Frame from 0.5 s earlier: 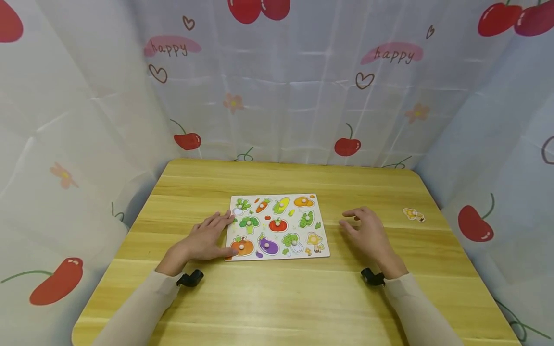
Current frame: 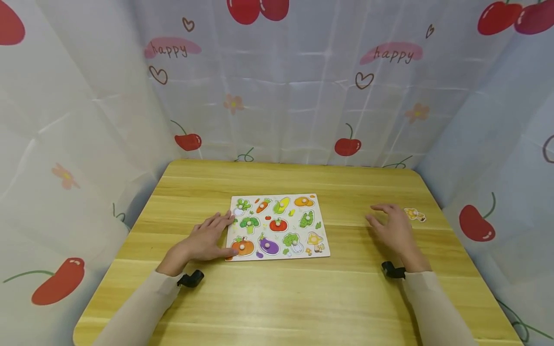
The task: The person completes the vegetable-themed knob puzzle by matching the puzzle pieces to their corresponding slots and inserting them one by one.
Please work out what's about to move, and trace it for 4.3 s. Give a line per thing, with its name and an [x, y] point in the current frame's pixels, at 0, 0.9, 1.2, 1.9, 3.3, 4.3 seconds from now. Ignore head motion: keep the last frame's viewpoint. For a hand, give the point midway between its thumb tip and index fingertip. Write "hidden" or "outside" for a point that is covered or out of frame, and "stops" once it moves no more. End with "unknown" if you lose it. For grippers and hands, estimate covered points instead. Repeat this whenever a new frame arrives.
yellow mushroom puzzle piece: [415, 215] [412, 215] [408, 217] [396, 220] [371, 223] [341, 229]
right hand: [371, 213] [408, 214] [409, 216] [399, 220] [375, 222] [345, 229]

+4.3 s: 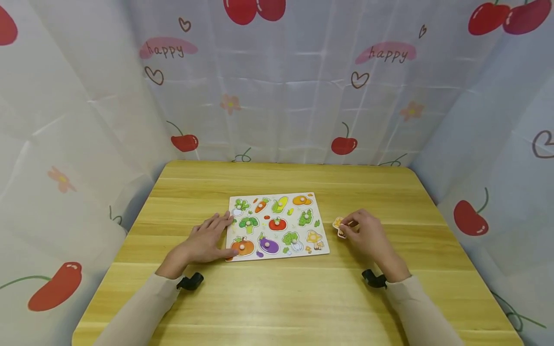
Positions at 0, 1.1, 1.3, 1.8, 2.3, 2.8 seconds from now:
yellow mushroom puzzle piece: [340, 227] [316, 240] stops
right hand: [344, 227] [319, 240] stops

